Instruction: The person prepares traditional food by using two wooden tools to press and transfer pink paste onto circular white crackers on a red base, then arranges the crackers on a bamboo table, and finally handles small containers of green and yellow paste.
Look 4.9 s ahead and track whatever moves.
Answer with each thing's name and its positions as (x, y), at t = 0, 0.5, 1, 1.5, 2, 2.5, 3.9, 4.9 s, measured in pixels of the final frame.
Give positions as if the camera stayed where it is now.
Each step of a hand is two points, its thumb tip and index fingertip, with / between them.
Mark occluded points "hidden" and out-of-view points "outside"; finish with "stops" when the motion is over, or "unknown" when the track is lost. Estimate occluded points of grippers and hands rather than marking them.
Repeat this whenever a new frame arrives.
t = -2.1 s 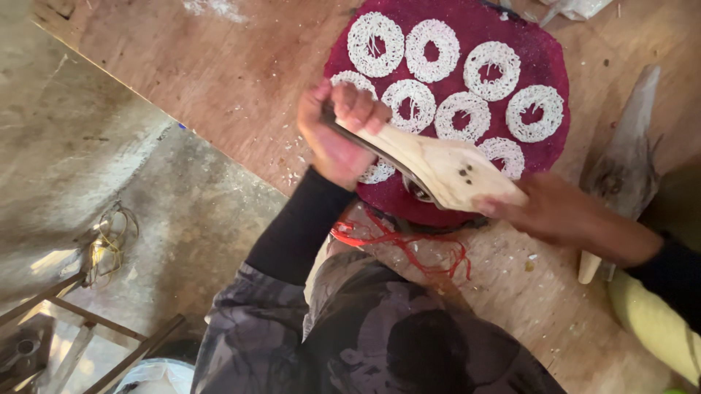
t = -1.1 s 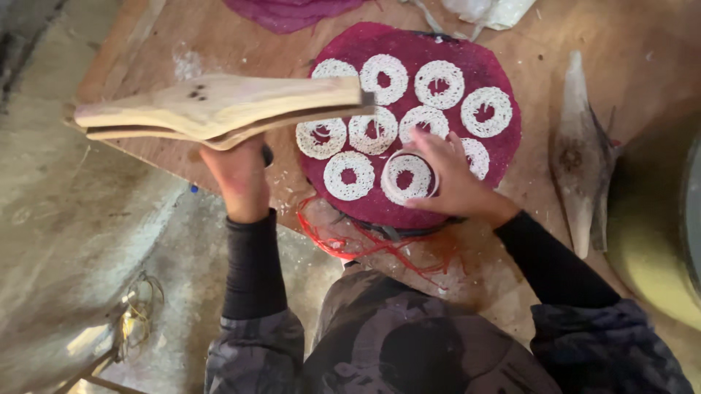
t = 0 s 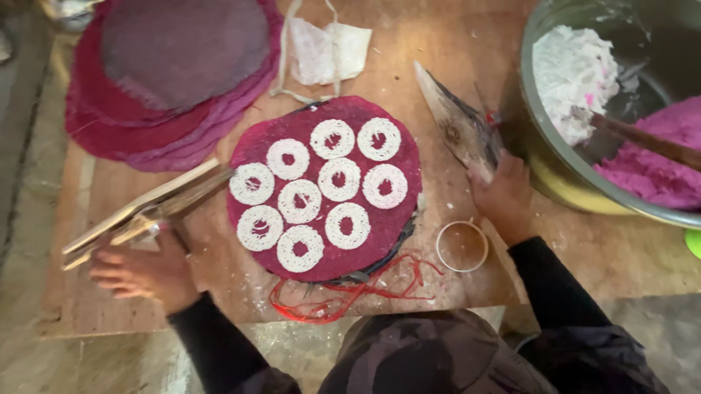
dark wooden press barrel with red nozzle: (476, 123) (387, 228) (419, 262) (388, 244) (341, 228) (296, 228) (453, 209) (504, 205)
wooden plunger with white peg: (460, 131) (374, 214) (466, 200) (615, 203) (491, 177) (397, 157) (435, 148) (453, 123)
left hand: (164, 225)/(98, 249) (403, 231)/(395, 187) (409, 226)/(400, 213) (408, 266)/(407, 224) (340, 185)/(359, 146) (329, 191)/(321, 180) (451, 176)/(419, 143) (451, 145)/(424, 134)
right hand: (469, 174)/(500, 149) (452, 227)/(439, 186) (441, 147)/(450, 114) outside (595, 199)/(584, 164) (422, 190)/(416, 175) (517, 237)/(512, 224) outside

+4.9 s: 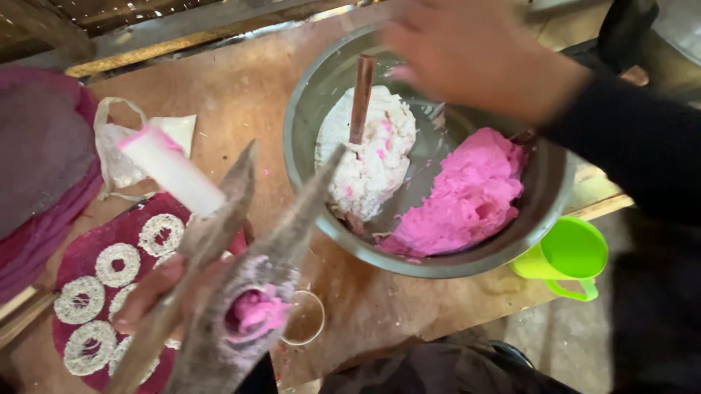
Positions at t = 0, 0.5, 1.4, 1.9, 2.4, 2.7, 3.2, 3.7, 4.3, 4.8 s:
dark wooden press barrel with red nozzle: (252, 306) (276, 261) (312, 233) (304, 249) (318, 251) (269, 235) (230, 231) (119, 266) (34, 355) (59, 293)
wooden plunger with white peg: (214, 224) (244, 180) (264, 169) (250, 187) (250, 200) (213, 194) (172, 202) (166, 187) (234, 305) (268, 292)
wooden-handled metal knife: (563, 153) (591, 136) (484, 242) (532, 247) (436, 225) (356, 296) (349, 288) (555, 192) (549, 192) hidden
left hand: (181, 263)/(148, 259) (204, 228)/(171, 225) (259, 223)/(230, 221) (274, 209)/(241, 208) (308, 219)/(295, 206) (271, 217)/(245, 201) (205, 216)/(200, 193) (178, 247)/(131, 227) (120, 355)/(108, 322) (101, 290)/(89, 271)
right hand: (414, 91)/(415, 60) (561, 157)/(572, 160) (513, 258)/(508, 245) (574, 257)/(565, 248) (484, 241)/(481, 220) (423, 298)/(387, 257) (376, 276)/(377, 256) (586, 204)/(577, 197) (392, 234)/(380, 220) (264, 305)/(229, 298)

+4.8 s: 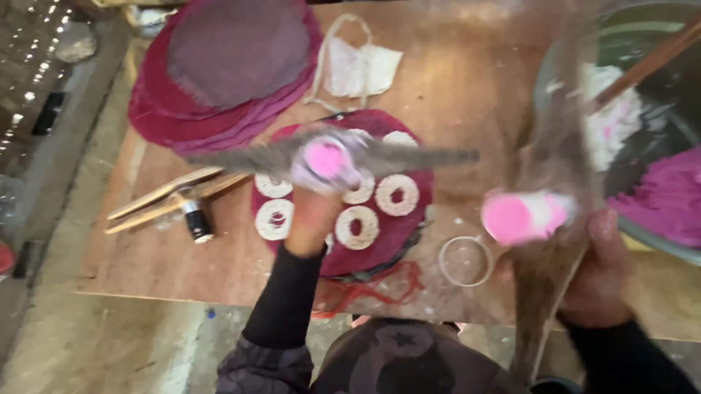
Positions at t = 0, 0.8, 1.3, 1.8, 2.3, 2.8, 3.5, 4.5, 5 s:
dark wooden press barrel with red nozzle: (326, 160) (329, 231) (309, 232) (305, 241) (288, 235) (317, 223) (349, 226) (302, 198) (305, 198)
wooden plunger with white peg: (559, 208) (366, 201) (325, 201) (320, 213) (315, 214) (337, 191) (369, 203) (327, 177) (325, 175)
left hand: (359, 169)/(352, 151) (353, 259)/(336, 212) (164, 220)/(205, 191) (193, 216)/(225, 224) (172, 214)/(207, 220) (158, 204)/(207, 171) (255, 181)/(278, 198) (210, 168)/(237, 181) (210, 169)/(236, 181)
right hand: (557, 217)/(488, 207) (407, 244)/(396, 225) (397, 199)/(412, 219) (377, 212)/(394, 223) (374, 214)/(395, 215) (420, 193)/(416, 198) (419, 204)/(446, 221) (370, 170)/(399, 190) (362, 170)/(395, 182)

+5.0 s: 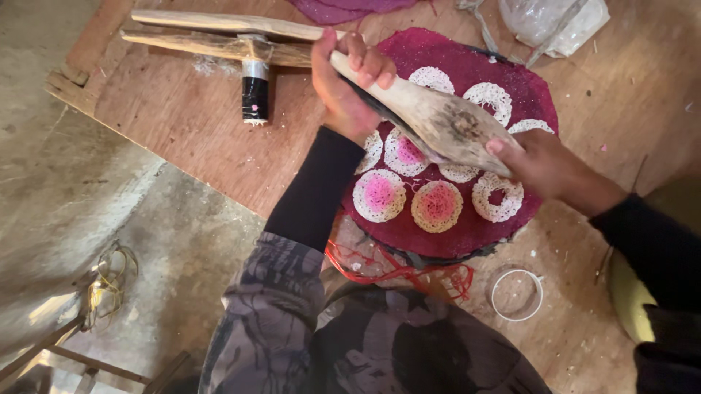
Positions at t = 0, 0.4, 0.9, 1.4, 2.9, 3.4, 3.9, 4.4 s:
dark wooden press barrel with red nozzle: (411, 137) (376, 142) (351, 146) (357, 132) (280, 190) (275, 206) (331, 198) (560, 201)
wooden plunger with white peg: (455, 126) (412, 118) (384, 127) (398, 118) (293, 150) (279, 163) (345, 157) (621, 191)
left hand: (324, 27)/(348, 67) (228, 15)/(279, 55) (222, 49)/(261, 81) (236, 45)/(288, 54) (339, 175)/(327, 152) (328, 186)/(305, 162) (381, 191)/(365, 158) (575, 208)/(589, 43)
right hand: (493, 142)/(505, 169) (462, 135)/(454, 163) (426, 136)/(447, 166) (447, 136)/(455, 152) (433, 203)/(434, 196) (423, 186)/(427, 178) (475, 191)/(478, 181) (644, 270)/(581, 251)

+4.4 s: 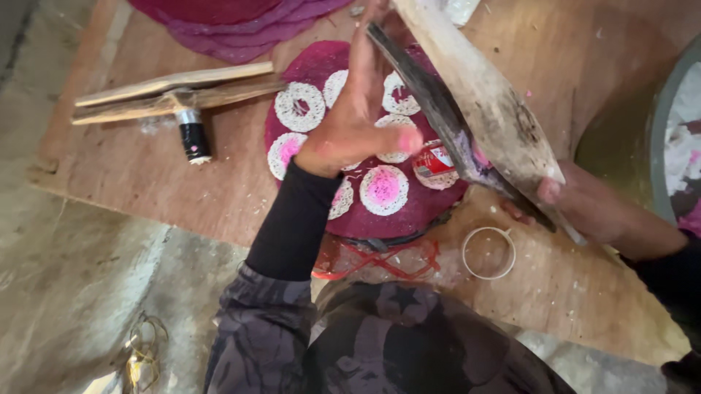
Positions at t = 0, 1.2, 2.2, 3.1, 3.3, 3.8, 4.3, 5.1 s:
dark wooden press barrel with red nozzle: (462, 151) (429, 227) (374, 206) (425, 264) (475, 267) (446, 246) (426, 242) (563, 209)
wooden plunger with white peg: (506, 126) (646, 254) (537, 206) (545, 268) (585, 269) (500, 148) (460, 133) (578, 108)
left hand: (410, 145)/(388, 13) (425, 266)/(435, 235) (428, 228)/(437, 205) (463, 273)/(477, 237) (514, 303)/(522, 275) (420, 132)/(443, 126) (399, 149)/(415, 143) (513, 186)/(549, 135)
right hand: (540, 187)/(503, 191) (585, 235)/(626, 207) (610, 260)/(625, 238) (638, 281)/(659, 274) (699, 289)/outside outside outside outside

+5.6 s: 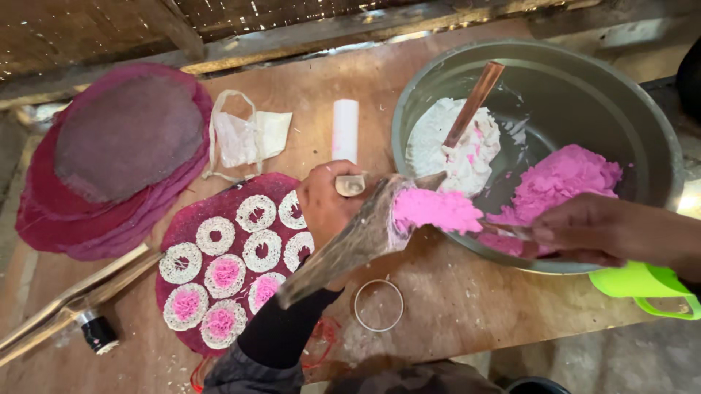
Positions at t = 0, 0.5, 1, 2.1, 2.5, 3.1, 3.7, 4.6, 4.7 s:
dark wooden press barrel with red nozzle: (378, 219) (380, 205) (342, 200) (246, 224) (219, 262) (227, 263) (302, 326) (301, 187) (308, 192)
wooden plunger with white peg: (347, 170) (338, 157) (300, 166) (310, 185) (340, 274) (430, 260) (322, 309) (340, 170) (347, 175)
wooden-handled metal knife: (515, 232) (482, 249) (439, 249) (625, 221) hidden hidden hidden hidden hidden
left hand: (380, 187)/(355, 172) (384, 196)/(370, 175) (376, 190)/(325, 177) (288, 216)/(268, 191) (264, 226)/(288, 184) (252, 257)/(247, 242) (336, 353)/(321, 321) (324, 311)/(313, 297) (326, 315)/(320, 299)
right hand: (541, 238)/(544, 254) (485, 268)/(491, 234) (442, 258)/(445, 246) (661, 225)/(642, 223) unknown

